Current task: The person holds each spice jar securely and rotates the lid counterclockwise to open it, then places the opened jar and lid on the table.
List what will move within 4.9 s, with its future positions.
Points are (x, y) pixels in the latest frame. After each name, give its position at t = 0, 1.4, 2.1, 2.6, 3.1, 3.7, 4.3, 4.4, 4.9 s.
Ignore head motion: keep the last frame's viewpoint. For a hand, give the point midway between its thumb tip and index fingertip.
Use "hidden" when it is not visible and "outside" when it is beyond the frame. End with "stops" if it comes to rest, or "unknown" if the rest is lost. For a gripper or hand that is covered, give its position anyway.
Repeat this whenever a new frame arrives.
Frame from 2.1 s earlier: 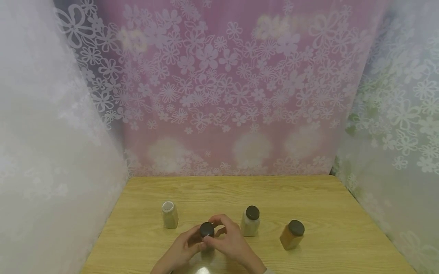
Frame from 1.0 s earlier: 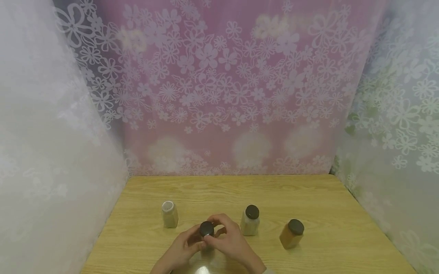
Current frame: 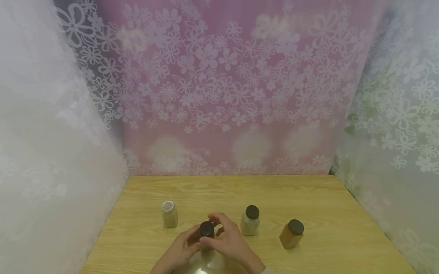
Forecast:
black lid of the brown spice jar: (206, 228) (206, 229) (209, 229) (216, 238) (221, 262) (224, 269) stops
left hand: (213, 233) (212, 233) (212, 233) (212, 234) (212, 234) (211, 233) (211, 232) (210, 230) (234, 216)
right hand: (208, 227) (206, 227) (208, 226) (214, 235) (219, 261) outside (223, 265) (226, 260) (255, 209)

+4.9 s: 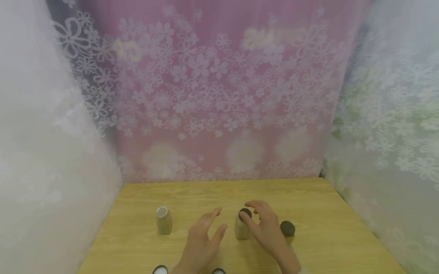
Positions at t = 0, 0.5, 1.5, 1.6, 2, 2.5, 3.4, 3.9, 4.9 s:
left hand: (227, 217) (244, 218) (247, 217) (247, 217) (245, 217) (245, 217) (247, 216) (248, 219) (250, 220)

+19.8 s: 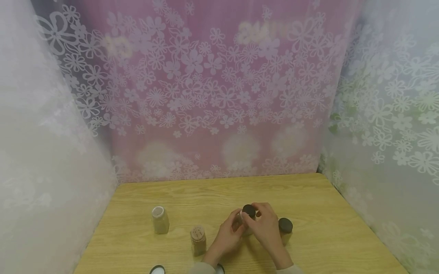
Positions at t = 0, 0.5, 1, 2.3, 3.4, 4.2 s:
black lid of the white spice jar: (249, 211) (249, 211) (249, 211) (251, 211) (254, 236) (249, 263)
right hand: (250, 210) (251, 209) (250, 207) (253, 208) (253, 235) (253, 264)

